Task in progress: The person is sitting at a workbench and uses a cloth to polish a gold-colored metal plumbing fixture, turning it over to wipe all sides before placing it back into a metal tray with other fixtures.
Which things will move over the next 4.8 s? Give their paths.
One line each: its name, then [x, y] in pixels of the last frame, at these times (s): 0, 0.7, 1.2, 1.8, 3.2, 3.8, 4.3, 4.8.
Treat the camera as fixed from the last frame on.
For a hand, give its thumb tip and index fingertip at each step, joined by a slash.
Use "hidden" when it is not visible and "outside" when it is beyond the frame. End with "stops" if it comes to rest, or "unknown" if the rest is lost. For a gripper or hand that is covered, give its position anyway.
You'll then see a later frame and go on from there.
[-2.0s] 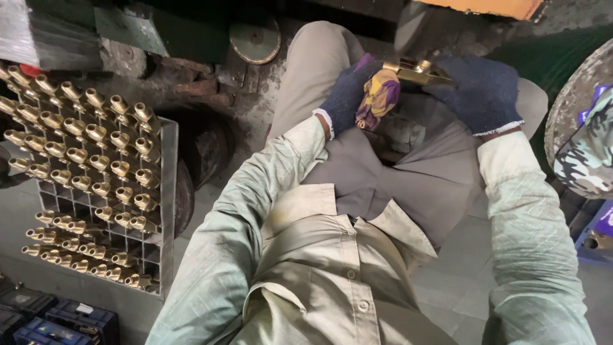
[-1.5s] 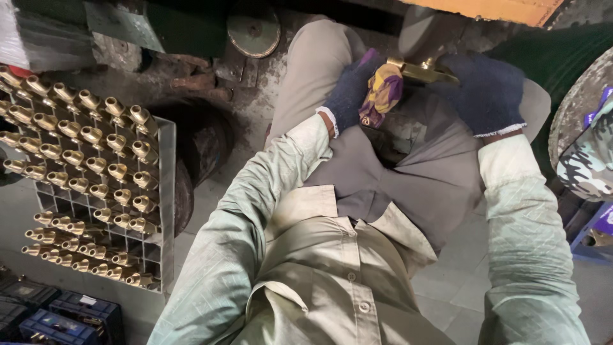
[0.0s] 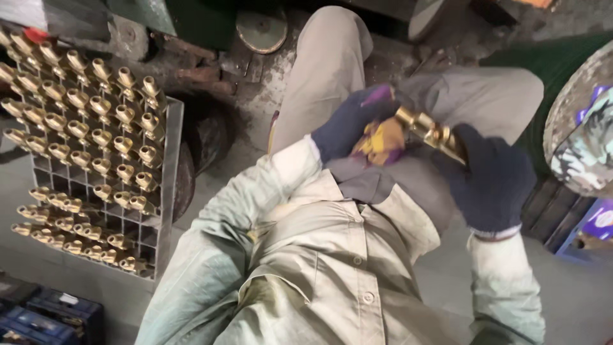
polished brass faucet: [433, 134] [421, 186] [424, 191] [421, 190] [428, 58] [427, 58] [425, 58] [442, 103]
purple and yellow cloth: [381, 134] [383, 150] [389, 152] [388, 151] [387, 78] [389, 78] [390, 74] [399, 103]
left hand: [385, 106]/[392, 109] [406, 125]/[413, 121] [421, 128]/[422, 129] [413, 138]/[429, 133] [389, 61]/[399, 44] [391, 62]/[399, 41] [390, 44]/[399, 34] [399, 73]/[406, 68]
right hand: [438, 154]/[457, 137] [406, 215]/[440, 185] [404, 224]/[444, 192] [399, 223]/[441, 192] [429, 72]/[451, 55] [433, 71]/[448, 51] [434, 71]/[445, 51] [446, 130]/[461, 105]

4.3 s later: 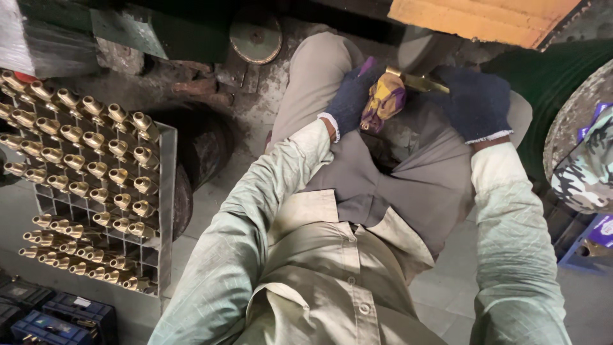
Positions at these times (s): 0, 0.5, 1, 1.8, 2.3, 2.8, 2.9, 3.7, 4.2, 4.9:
polished brass faucet: [418, 81] [433, 134] [419, 225] [402, 228] [403, 215] [399, 149] [396, 121] [401, 84] [406, 85] [387, 214]
purple and yellow cloth: [383, 98] [391, 130] [381, 194] [369, 221] [371, 212] [376, 151] [381, 140] [388, 103] [392, 103] [352, 214]
left hand: [382, 68]/[391, 56] [390, 102]/[398, 95] [403, 174]/[410, 169] [375, 208]/[404, 175] [384, 196]/[406, 158] [378, 122]/[390, 113] [378, 104]/[389, 103] [382, 63]/[411, 84] [385, 61]/[410, 79] [362, 193]/[383, 158]
right hand: [427, 95]/[438, 75] [438, 164]/[452, 140] [414, 244]/[447, 231] [396, 253]/[426, 228] [396, 258]/[423, 214] [384, 192]/[406, 151] [389, 174]/[401, 135] [395, 117]/[390, 103] [398, 113]/[393, 100] [379, 250]/[412, 203]

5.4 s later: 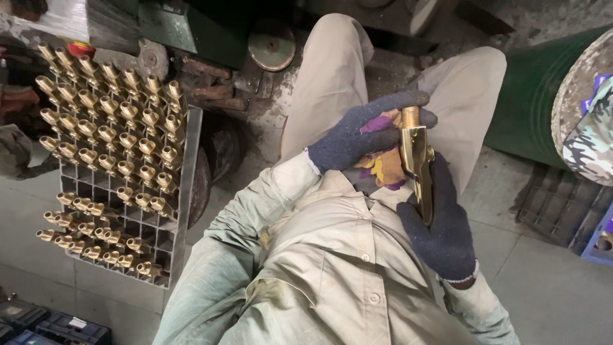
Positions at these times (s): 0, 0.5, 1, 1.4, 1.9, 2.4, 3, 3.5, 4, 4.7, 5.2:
polished brass faucet: [417, 161] [422, 163] [420, 161] [415, 164] [421, 160] [432, 160] [426, 160] [395, 158] [351, 157] [309, 157] [177, 232]
purple and yellow cloth: [383, 159] [390, 160] [389, 158] [385, 158] [389, 158] [391, 149] [379, 147] [333, 166] [307, 171] [285, 177] [181, 222]
left hand: [399, 142]/[424, 100] [408, 143]/[433, 101] [413, 142]/[437, 97] [403, 139]/[434, 100] [411, 141]/[435, 97] [412, 136]/[433, 98] [398, 125]/[392, 116] [341, 152]/[349, 134] [310, 142]/[312, 136] [279, 152]/[277, 151] [173, 204]/[157, 190]
right hand: [403, 204]/[442, 153] [398, 206]/[438, 159] [394, 200]/[433, 155] [378, 212]/[432, 153] [393, 201]/[430, 154] [450, 199]/[422, 206] [495, 183]/[425, 156] [471, 139]/[391, 143] [381, 161]/[363, 144] [343, 158]/[333, 135] [305, 175]/[289, 136]

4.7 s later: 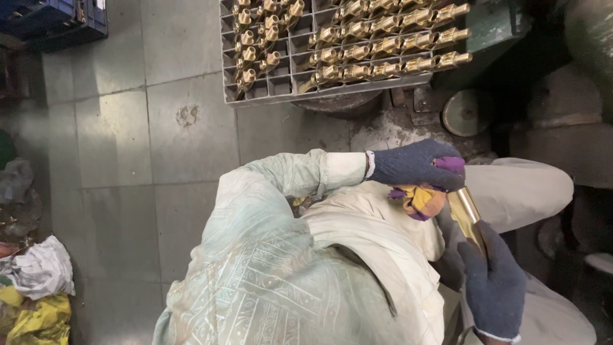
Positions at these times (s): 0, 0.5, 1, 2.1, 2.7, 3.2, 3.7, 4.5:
polished brass faucet: [468, 218] [414, 138] hidden hidden [275, 68] [271, 75] [267, 83] [267, 83]
purple and yellow cloth: [425, 196] [379, 123] [253, 17] [264, 62] [230, 83] [241, 90] [269, 46] [507, 208]
left hand: [457, 187]/[449, 181] [406, 115]/[408, 92] [278, 24]/[266, 16] [264, 56]/[256, 57] [275, 69]/[270, 69] [281, 76]/[278, 75] [287, 25]/[286, 26] [499, 196]/[524, 189]
right hand: [468, 246]/[480, 227] [444, 219]/[486, 194] [457, 232]/[484, 208] [458, 238]/[480, 217] [452, 243]/[479, 223] [451, 245]/[478, 226] [457, 243]/[481, 223] [499, 218]/[513, 207]

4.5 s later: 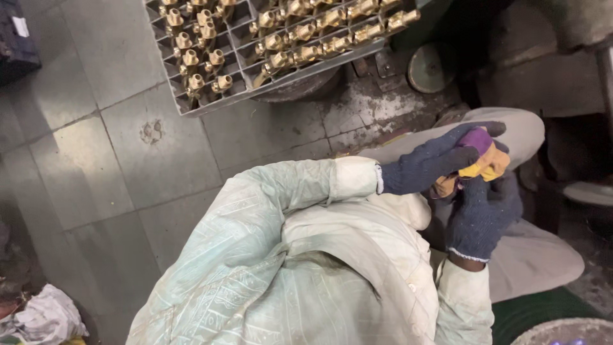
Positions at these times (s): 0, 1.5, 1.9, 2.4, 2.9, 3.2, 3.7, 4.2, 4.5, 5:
polished brass faucet: [214, 60] hidden hidden [202, 26] [462, 63] [523, 234] [521, 272] [523, 276] [527, 286] [527, 285]
purple and yellow cloth: [477, 159] [209, 33] [220, 45] [192, 15] outside [544, 171] [518, 206] [519, 204] [509, 209] [490, 204]
left hand: [468, 150]/[489, 137] [221, 50]/[204, 47] [226, 54]/[223, 51] [195, 18]/[182, 17] [399, 14]/outside [539, 206]/[530, 184] [525, 230]/[527, 220] [530, 228]/[528, 217] [512, 232]/[510, 224] [495, 226]/[497, 216]
right hand: [471, 171]/[481, 157] [476, 223]/[483, 215] [472, 225]/[475, 218] [475, 224]/[474, 218] [497, 219]/[500, 209] [538, 253]/[487, 223] [477, 288]/[514, 276] [482, 290]/[519, 285] [489, 297]/[525, 298] [492, 298]/[531, 306]

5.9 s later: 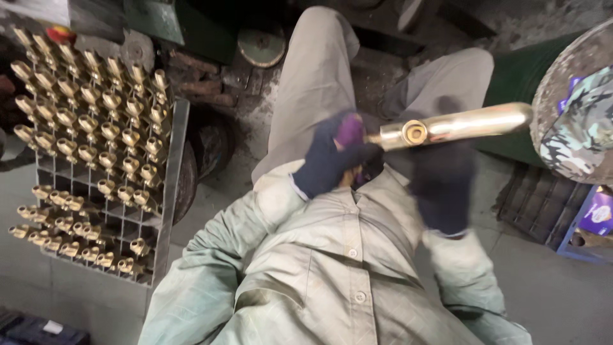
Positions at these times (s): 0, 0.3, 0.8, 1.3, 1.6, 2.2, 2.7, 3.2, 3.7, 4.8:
polished brass faucet: [445, 128] [424, 138] [394, 162] [391, 163] [380, 154] [362, 148] [281, 140] [301, 143] [303, 141] [298, 135]
purple and yellow cloth: [350, 142] [321, 132] [363, 140] [363, 144] [353, 137] [339, 148] [264, 137] [283, 138] [285, 135] [280, 129]
camouflage cloth: [579, 125] [579, 125] [579, 125] [579, 125] [579, 125] [579, 125] [579, 125] [579, 125] [579, 125] outside
left hand: [371, 156]/[371, 138] [339, 136]/[340, 123] [375, 149]/[390, 129] [375, 154]/[388, 137] [371, 141]/[361, 137] [353, 133]/[359, 124] [265, 115]/[276, 112] [289, 116]/[298, 107] [293, 117]/[298, 102] [286, 110]/[294, 101]
right hand: [406, 149]/[426, 115] [394, 173]/[400, 135] [364, 217]/[368, 173] [361, 222]/[365, 176] [363, 201]/[375, 158] [363, 206]/[391, 146] [508, 169]/[517, 164] [586, 173]/[572, 164] [599, 170]/[590, 163] outside

